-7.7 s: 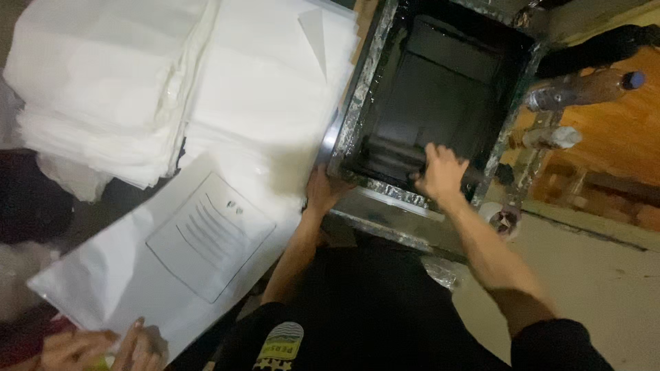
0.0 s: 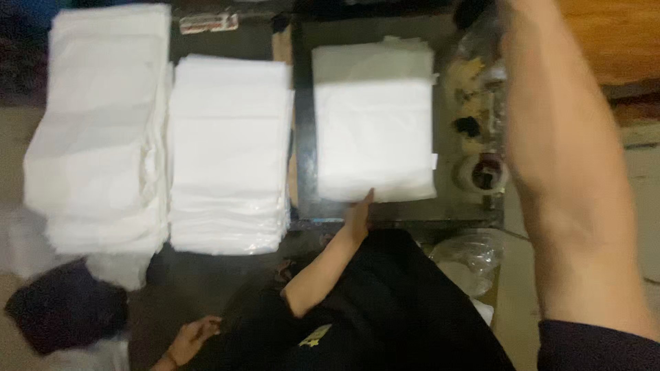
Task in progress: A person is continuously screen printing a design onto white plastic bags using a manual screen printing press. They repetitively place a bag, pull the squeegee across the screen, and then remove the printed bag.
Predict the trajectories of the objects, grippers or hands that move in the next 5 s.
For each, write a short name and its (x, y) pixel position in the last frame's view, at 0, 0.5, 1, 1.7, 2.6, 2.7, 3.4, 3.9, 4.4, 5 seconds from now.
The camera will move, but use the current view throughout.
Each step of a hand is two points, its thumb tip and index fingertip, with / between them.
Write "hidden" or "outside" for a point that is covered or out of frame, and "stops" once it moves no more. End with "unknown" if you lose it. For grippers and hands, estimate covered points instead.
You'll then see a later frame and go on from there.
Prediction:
left hand: (377, 190)/(364, 204) (327, 179)/(318, 177) (350, 98)/(312, 102) (380, 84)/(341, 69) (332, 86)/(325, 92) (324, 86)/(314, 93) (351, 81)/(331, 76) (354, 100)/(347, 76) (336, 80)/(320, 86) (327, 81)/(322, 91)

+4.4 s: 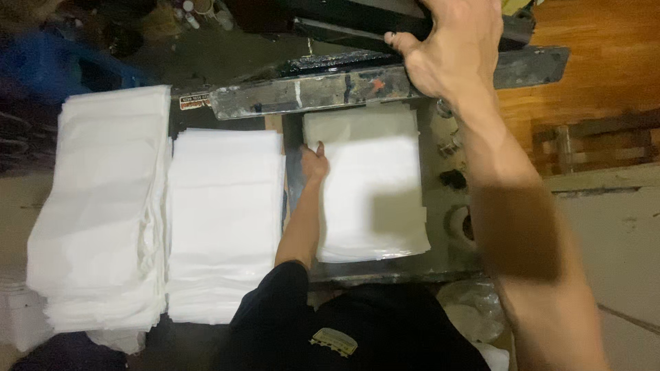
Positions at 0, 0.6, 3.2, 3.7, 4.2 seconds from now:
screen printing frame: (356, 74) (354, 72) hidden (354, 150) (357, 150)
black squeegee: (402, 23) (398, 21) hidden (365, 136) (354, 93)
left hand: (321, 139)/(307, 144) (313, 140)/(309, 148) (341, 269)/(317, 231) (319, 250)/(306, 230) (320, 249)/(309, 231)

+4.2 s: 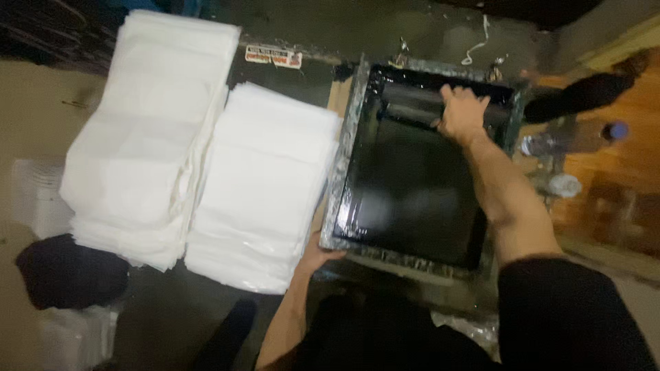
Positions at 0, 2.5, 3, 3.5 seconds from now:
screen printing frame: (425, 170) (482, 86) (431, 195) (418, 159)
black squeegee: (443, 105) hidden (449, 235) (418, 225)
white plastic bag: hidden (411, 276) outside outside
left hand: (352, 260)/(345, 236) (327, 208)/(331, 203) (349, 272)/(331, 231) (334, 235)/(325, 231)
right hand: (434, 126)/(442, 99) (590, 59)/(617, 98) (449, 253)/(460, 235) (419, 213)/(419, 196)

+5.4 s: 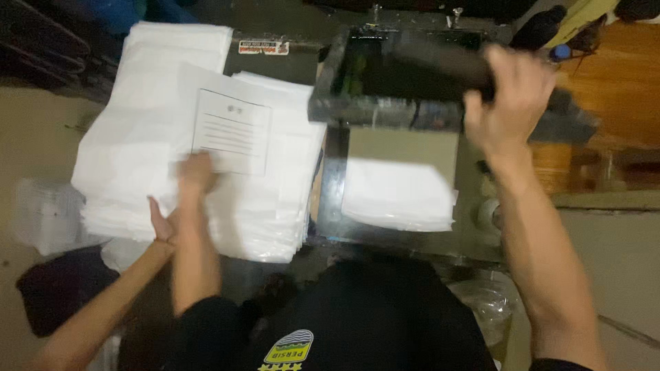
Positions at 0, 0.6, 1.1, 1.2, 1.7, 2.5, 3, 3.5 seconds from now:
screen printing frame: (418, 77) (404, 111) (403, 108) (405, 108) (404, 107) (403, 106) (392, 119) (397, 110)
black squeegee: (464, 67) (402, 165) (410, 163) (421, 172) (429, 139) (446, 60) (406, 33) (415, 42)
white plastic bag: (229, 149) (191, 275) hidden hidden hidden hidden hidden hidden
white plastic bag: (400, 170) hidden hidden hidden (400, 153) (189, 153) stops
left hand: (220, 177)/(216, 165) (338, 184)/(325, 187) (322, 181)/(327, 192) (319, 181)/(323, 185) (368, 179)/(362, 176) (333, 202)/(325, 176) (342, 197)/(329, 190) (341, 195)/(334, 183)
right hand: (469, 93)/(488, 54) (407, 159)/(404, 144) (405, 169)/(408, 147) (418, 182)/(421, 162) unknown

